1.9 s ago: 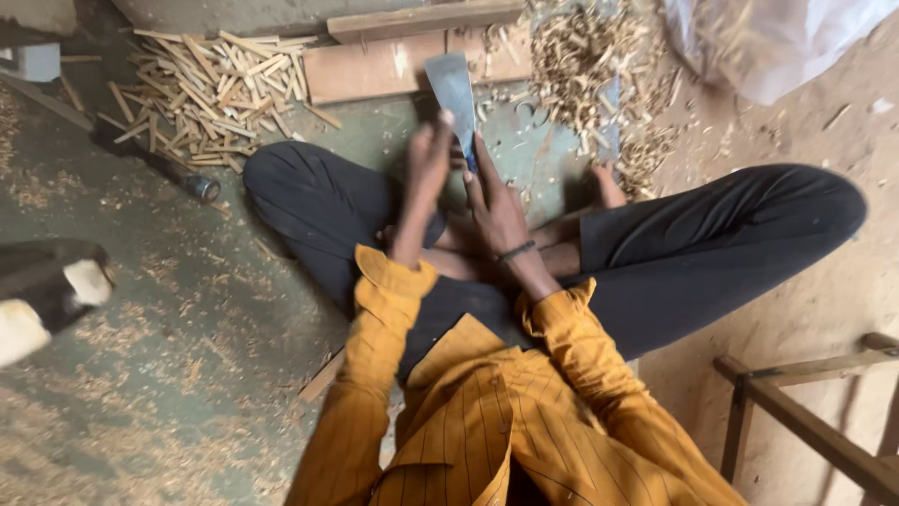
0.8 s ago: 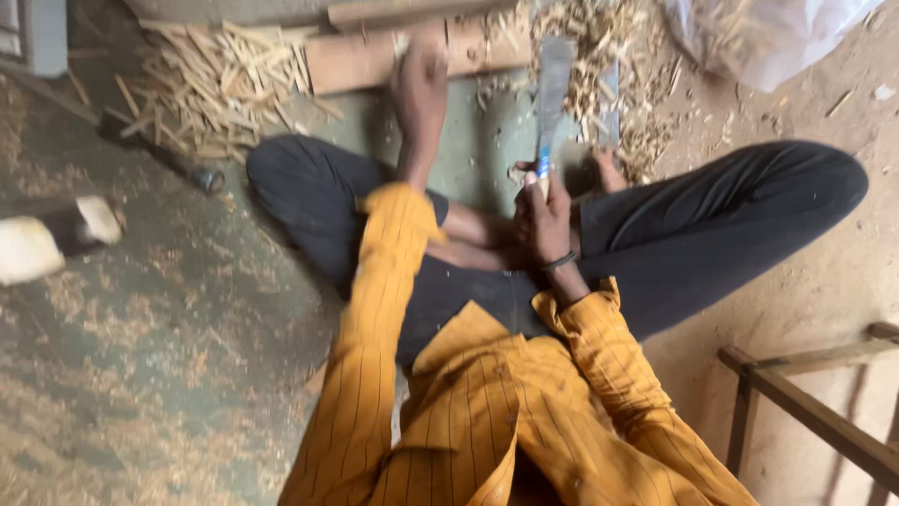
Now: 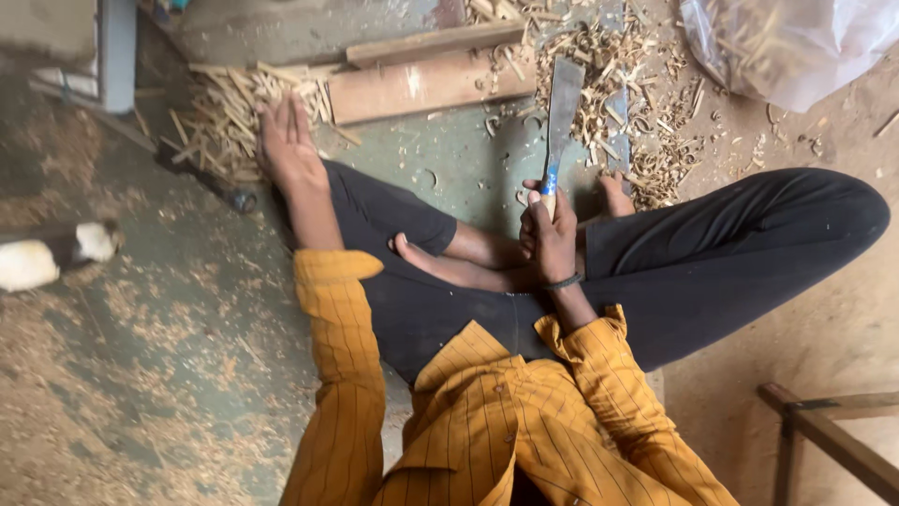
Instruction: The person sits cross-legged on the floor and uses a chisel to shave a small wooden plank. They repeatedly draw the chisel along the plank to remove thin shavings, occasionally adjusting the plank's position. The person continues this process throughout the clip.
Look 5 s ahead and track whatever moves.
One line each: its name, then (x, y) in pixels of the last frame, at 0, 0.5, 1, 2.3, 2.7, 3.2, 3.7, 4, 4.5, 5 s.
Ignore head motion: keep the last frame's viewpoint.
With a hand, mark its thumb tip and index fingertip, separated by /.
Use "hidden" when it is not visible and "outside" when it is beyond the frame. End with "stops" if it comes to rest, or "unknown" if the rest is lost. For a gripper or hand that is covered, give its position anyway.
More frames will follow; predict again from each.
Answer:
wide-blade chisel with blue collar: (555, 155) (562, 157) (552, 165) (529, 151) (514, 158) (475, 156) (471, 112) (477, 150) (464, 113) (563, 175)
left hand: (280, 101)/(282, 92) outside outside (466, 79)/(458, 76) (460, 93)/(448, 94) (480, 164)/(498, 178) (480, 113)/(494, 137) (481, 157)/(502, 177) (469, 114)/(487, 140) (458, 74)/(448, 63)
right hand: (534, 195)/(527, 186) (538, 194)/(531, 187) (531, 197)/(524, 191) (518, 196)/(527, 177) (510, 199)/(530, 160) (486, 209)/(493, 167) (482, 174)/(494, 129) (487, 204)/(490, 165) (466, 167)/(475, 125) (552, 209)/(574, 170)

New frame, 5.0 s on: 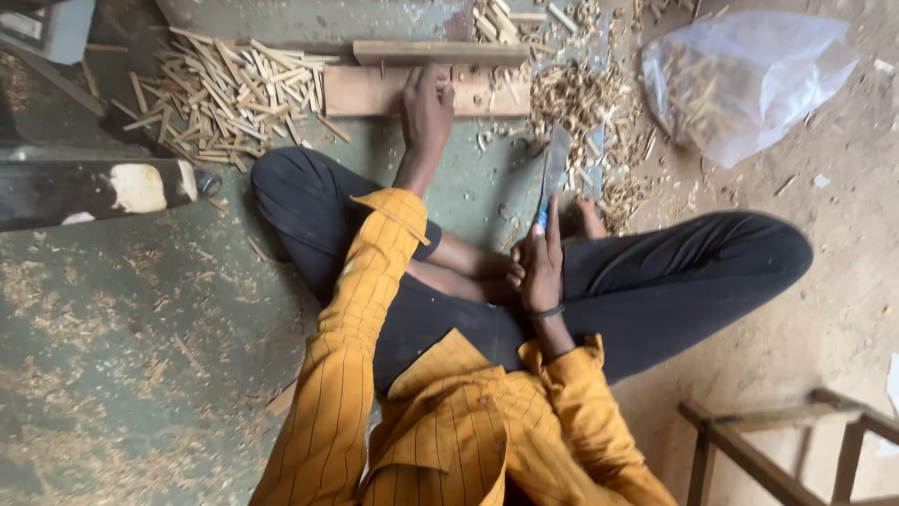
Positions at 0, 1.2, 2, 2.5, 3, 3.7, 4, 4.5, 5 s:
wide-blade chisel with blue collar: (545, 197) (459, 128) (568, 183) (582, 184) (581, 178) (579, 170) (594, 205) (721, 265) outside
left hand: (451, 89)/(443, 77) (461, 138)/(471, 153) (386, 103)/(383, 95) unknown
right hand: (533, 227)/(554, 193) (463, 188)/(474, 149) (551, 220)/(538, 203) (562, 216)/(554, 199) (561, 210)/(551, 196) (546, 207)/(548, 190) (550, 228)/(541, 243) (651, 273)/(634, 300) (868, 270)/(773, 302)

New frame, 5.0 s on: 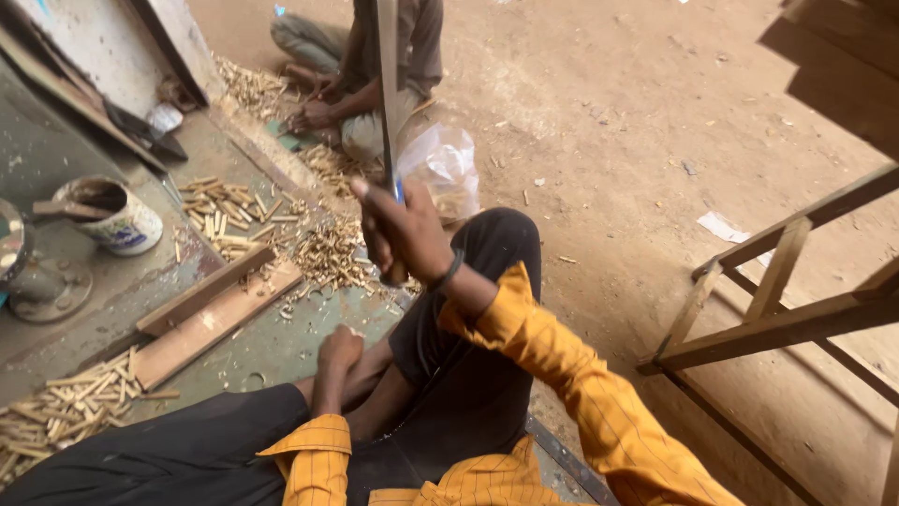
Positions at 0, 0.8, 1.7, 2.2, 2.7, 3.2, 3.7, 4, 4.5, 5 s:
wide-blade chisel with blue collar: (392, 148) (404, 156) (398, 147) (396, 145) (388, 144) (383, 149) (375, 155) stops
small wooden strip: hidden (292, 351) (263, 334) (286, 324) (297, 309) (256, 294) (213, 279) hidden hidden hidden
left hand: (361, 332)/(349, 332) (294, 344)/(297, 348) (268, 334)/(258, 334) (282, 324)/(265, 317) (295, 307)/(290, 306) (295, 302)/(290, 295) (234, 298)/(223, 290) (209, 299)/(207, 300) (212, 308)/(185, 300) (249, 322)/(241, 310)
right hand: (362, 183)/(377, 229) (386, 157)/(380, 179) (390, 148)/(387, 169) (383, 148)/(384, 170) (376, 151)/(378, 173) (370, 159)/(374, 179) (362, 167)/(366, 185) (365, 171)/(370, 188) (362, 172)/(366, 190) (359, 171)/(363, 188)

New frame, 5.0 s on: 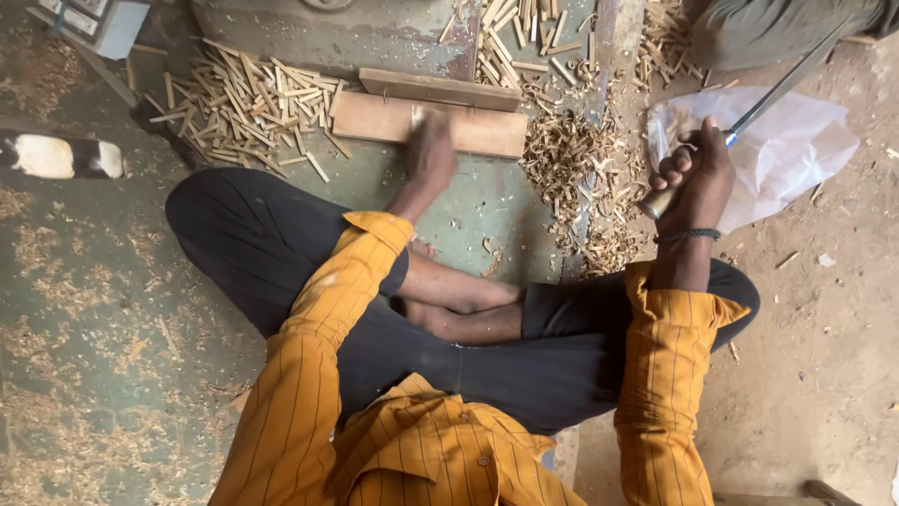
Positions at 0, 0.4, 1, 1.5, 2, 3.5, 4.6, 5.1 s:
wide-blade chisel with blue collar: (749, 118) (751, 124) (668, 190) (546, 203) (548, 208) (554, 216) (460, 208) (456, 203)
left hand: (449, 135)/(452, 116) (439, 158)/(425, 133) (448, 135)/(453, 102) (440, 137)/(439, 116) (455, 126)/(453, 109) (464, 144)/(464, 130) (458, 213)/(474, 227) (457, 210)/(471, 225)
right hand: (716, 118)/(691, 137) (722, 123)/(700, 148) (612, 211)/(610, 218) (521, 232)/(512, 227) (522, 231)/(515, 232) (523, 230)/(517, 239) (455, 253)/(470, 217) (453, 248)/(465, 216)

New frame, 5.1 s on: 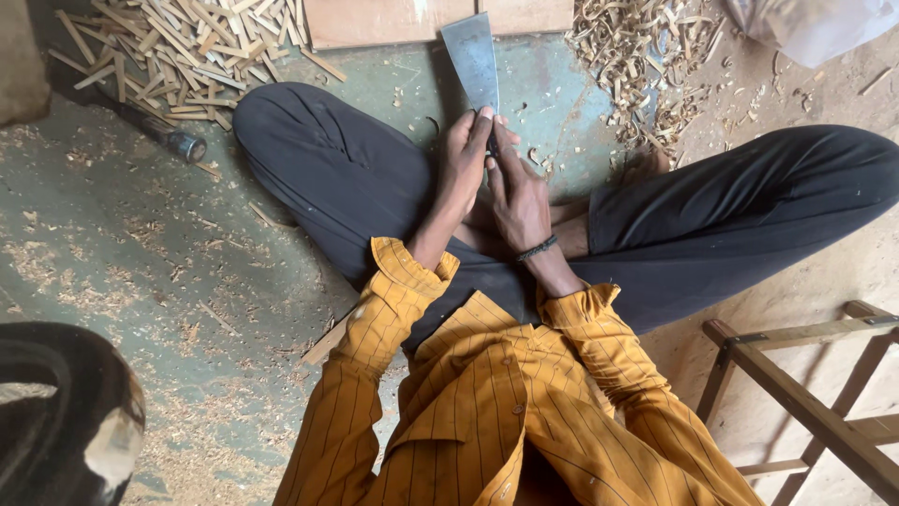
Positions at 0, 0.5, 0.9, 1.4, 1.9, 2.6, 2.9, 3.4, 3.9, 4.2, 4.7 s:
wide-blade chisel with blue collar: (485, 104) (482, 68) (531, 99) (553, 112) (510, 112) (471, 50) (475, 89) (476, 77) (549, 105) (574, 109) (555, 113)
small wooden strip: (478, 6) (478, 6) (478, 6) outside outside outside outside outside outside outside outside
left hand: (487, 112)/(504, 126) (484, 80)/(492, 115) (500, 79)/(508, 107) outside (458, 36)/(463, 64) (476, 50)/(487, 81) (476, 86)/(488, 106) (479, 75)/(489, 99) (457, 28)/(450, 24) outside outside
right hand: (493, 165)/(501, 121) (486, 137)/(496, 89) (524, 149)/(543, 108) (544, 162)/(567, 119) (507, 165)/(529, 117) (473, 115)/(490, 66) (481, 144)/(496, 95) (482, 132)/(499, 91) (543, 157)/(535, 130) (561, 150)/(549, 126) (548, 152)/(535, 129)

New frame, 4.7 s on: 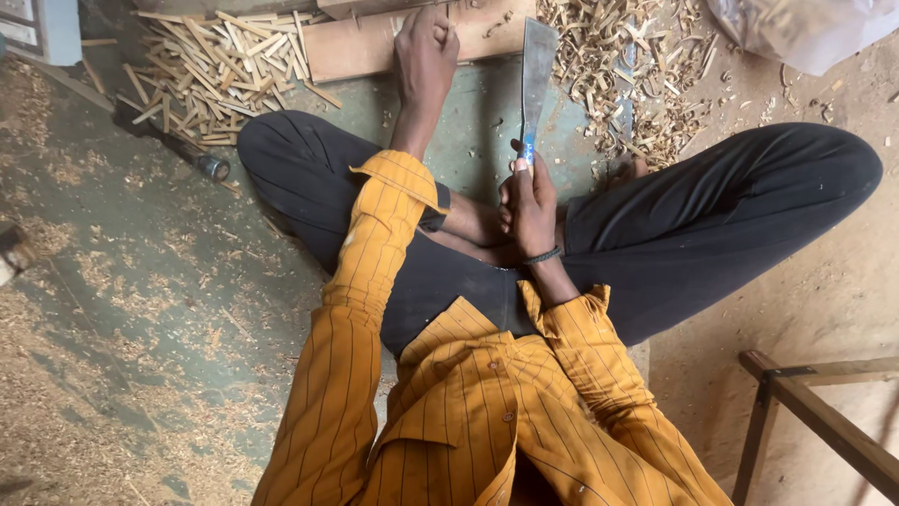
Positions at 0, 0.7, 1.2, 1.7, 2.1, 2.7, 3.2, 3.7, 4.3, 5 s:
wide-blade chisel with blue collar: (530, 126) (592, 103) (719, 75) (702, 85) (704, 84) (699, 78) (714, 72) (715, 71) (640, 106) (482, 122)
small wooden strip: hidden hidden hidden hidden hidden (419, 30) (445, 15) (453, 15) (461, 17) (470, 19)
left hand: (452, 28)/(444, 23) (291, 60)/(287, 48) unknown
right hand: (523, 162)/(514, 144) (579, 155)/(573, 134) (687, 126)/(678, 95) (669, 138)/(652, 138) (668, 129)/(658, 105) (665, 120)/(657, 97) (673, 119)/(667, 97) (676, 113)/(669, 96) (594, 152)/(643, 119) (492, 172)/(498, 131)

